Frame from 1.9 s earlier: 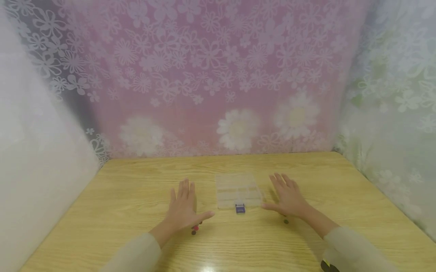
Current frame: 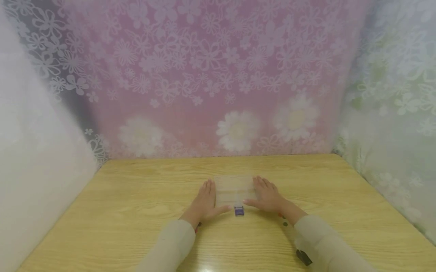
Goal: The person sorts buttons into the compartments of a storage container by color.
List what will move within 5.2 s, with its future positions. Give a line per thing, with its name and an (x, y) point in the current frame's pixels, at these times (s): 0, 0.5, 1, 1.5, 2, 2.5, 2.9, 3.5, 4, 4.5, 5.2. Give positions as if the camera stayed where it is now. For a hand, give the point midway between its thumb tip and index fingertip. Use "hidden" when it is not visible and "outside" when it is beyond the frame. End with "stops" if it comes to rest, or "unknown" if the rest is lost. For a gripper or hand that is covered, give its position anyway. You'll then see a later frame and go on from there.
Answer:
clear plastic compartment box with purple latch: (236, 194) (236, 195) (236, 194) (236, 196) (237, 198) (237, 199) (237, 202) (237, 205) (238, 208) stops

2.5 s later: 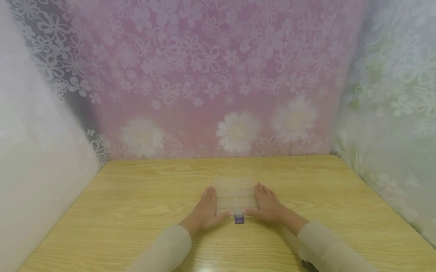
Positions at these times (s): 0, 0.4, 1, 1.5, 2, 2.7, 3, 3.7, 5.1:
clear plastic compartment box with purple latch: (236, 199) (236, 201) (237, 205) (237, 208) stops
right hand: (254, 196) (255, 199) (254, 202) (255, 205) (255, 207) unknown

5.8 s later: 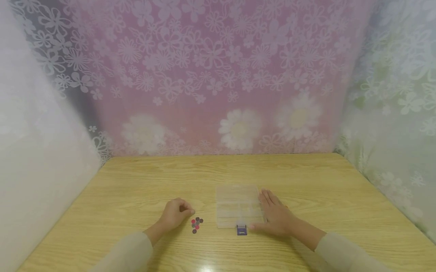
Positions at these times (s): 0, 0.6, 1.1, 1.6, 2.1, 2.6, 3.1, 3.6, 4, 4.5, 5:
small gray button: (193, 212) (193, 210) (196, 207) (201, 205) (207, 204) (215, 203) (222, 203) (226, 204) (227, 206) stops
left hand: (198, 212) (197, 210) (200, 207) (205, 205) (211, 204) (218, 203) (225, 203) (229, 204) (231, 205) (230, 208) (225, 202)

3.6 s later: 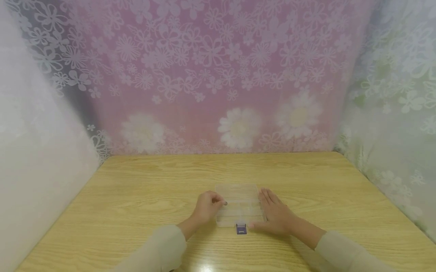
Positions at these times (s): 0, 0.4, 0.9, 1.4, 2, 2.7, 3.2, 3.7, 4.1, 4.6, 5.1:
left hand: (229, 203) (231, 204) (230, 207) (225, 201) (212, 205) (202, 211) (199, 218) stops

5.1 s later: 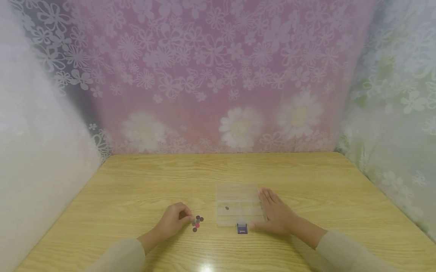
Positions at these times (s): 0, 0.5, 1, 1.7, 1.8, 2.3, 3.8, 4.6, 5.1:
small red button: (193, 218) (195, 215) (199, 210) (209, 207) (212, 207) (222, 204) (244, 205) stops
left hand: (198, 218) (199, 214) (205, 211) (214, 207) (216, 207) (225, 204) (249, 205) (248, 205) (239, 204)

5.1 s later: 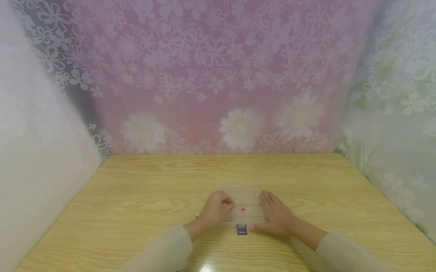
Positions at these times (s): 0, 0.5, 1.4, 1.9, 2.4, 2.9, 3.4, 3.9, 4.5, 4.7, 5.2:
small gray button: (193, 225) (193, 225) (193, 225) (193, 225) (194, 225) (193, 224) (193, 223) (194, 222) (200, 216) (203, 214) (209, 210)
left hand: (239, 205) (230, 206) (210, 210) (202, 219) (200, 223) (199, 224) (199, 223) (200, 220) (206, 215) (208, 213) (214, 209)

